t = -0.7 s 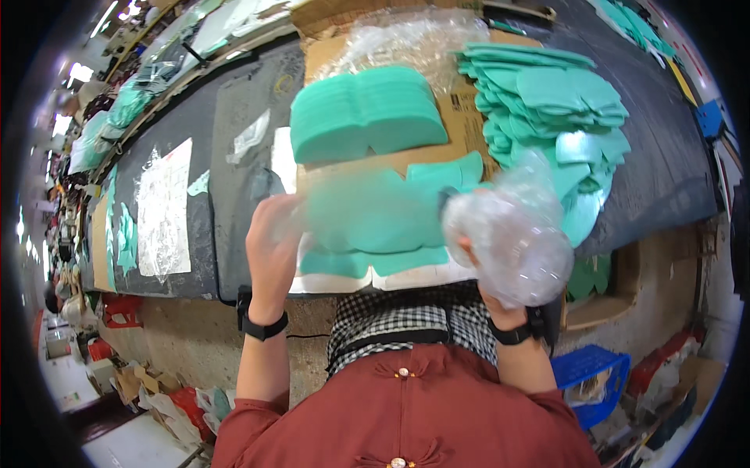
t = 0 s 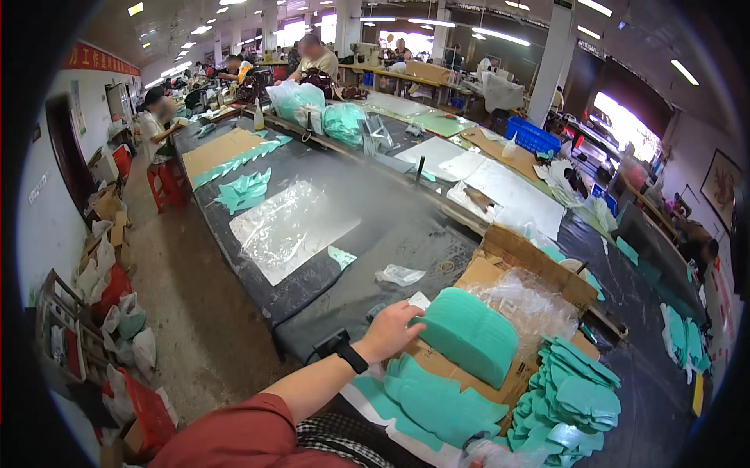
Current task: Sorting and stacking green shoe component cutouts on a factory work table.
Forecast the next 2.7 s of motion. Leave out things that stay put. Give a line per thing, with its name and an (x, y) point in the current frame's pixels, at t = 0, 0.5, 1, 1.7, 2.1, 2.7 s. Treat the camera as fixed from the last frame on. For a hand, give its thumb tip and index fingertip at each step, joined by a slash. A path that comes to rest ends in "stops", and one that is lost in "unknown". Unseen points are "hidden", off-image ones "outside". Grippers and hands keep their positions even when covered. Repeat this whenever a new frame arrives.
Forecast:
plastic-wrapped glue spray gun: (498, 456) outside (467, 432) (497, 458) (428, 418) (450, 419)
green shoe cutout: (462, 344) (442, 405) (431, 394) (432, 403) (470, 419) (470, 419)
left hand: (422, 331)/(423, 311) (403, 391)/(403, 385) (393, 387)/(398, 379) (380, 394)/(382, 388) (395, 391)/(397, 390) (391, 369)/(396, 381)
right hand: (481, 451)/(494, 441) (507, 466)/(532, 454) (432, 432)/(456, 415) (483, 447)/(509, 440) (395, 420)/(419, 398) (460, 425)/(466, 406)

